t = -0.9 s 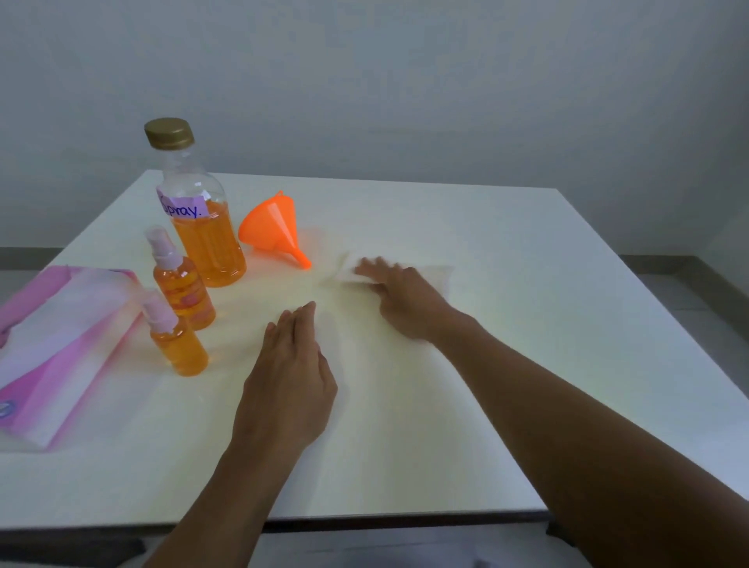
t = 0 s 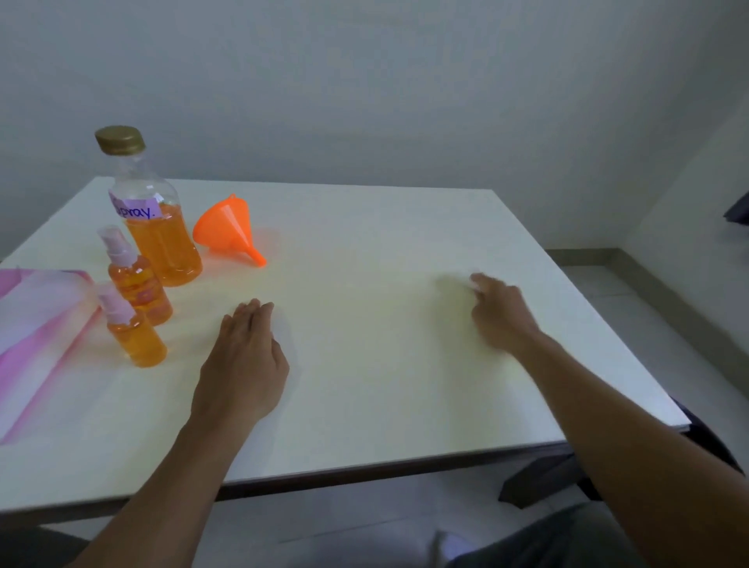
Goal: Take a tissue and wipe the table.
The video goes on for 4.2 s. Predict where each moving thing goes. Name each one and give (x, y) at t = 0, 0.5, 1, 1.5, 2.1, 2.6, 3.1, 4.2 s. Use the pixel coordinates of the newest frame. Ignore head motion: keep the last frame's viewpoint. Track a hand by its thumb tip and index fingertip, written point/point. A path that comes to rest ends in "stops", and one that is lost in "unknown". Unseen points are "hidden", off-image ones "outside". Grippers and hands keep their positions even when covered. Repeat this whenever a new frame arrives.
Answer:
white tissue: (482, 287) (337, 320) (453, 244) (375, 268) (309, 284) (324, 274) (441, 250) (350, 286)
right hand: (489, 298)/(480, 273) (377, 342)/(335, 304) (474, 268)/(456, 240) (381, 286)/(358, 267) (349, 318)/(304, 281) (348, 313)/(318, 273) (433, 278)/(428, 259) (385, 322)/(345, 289)

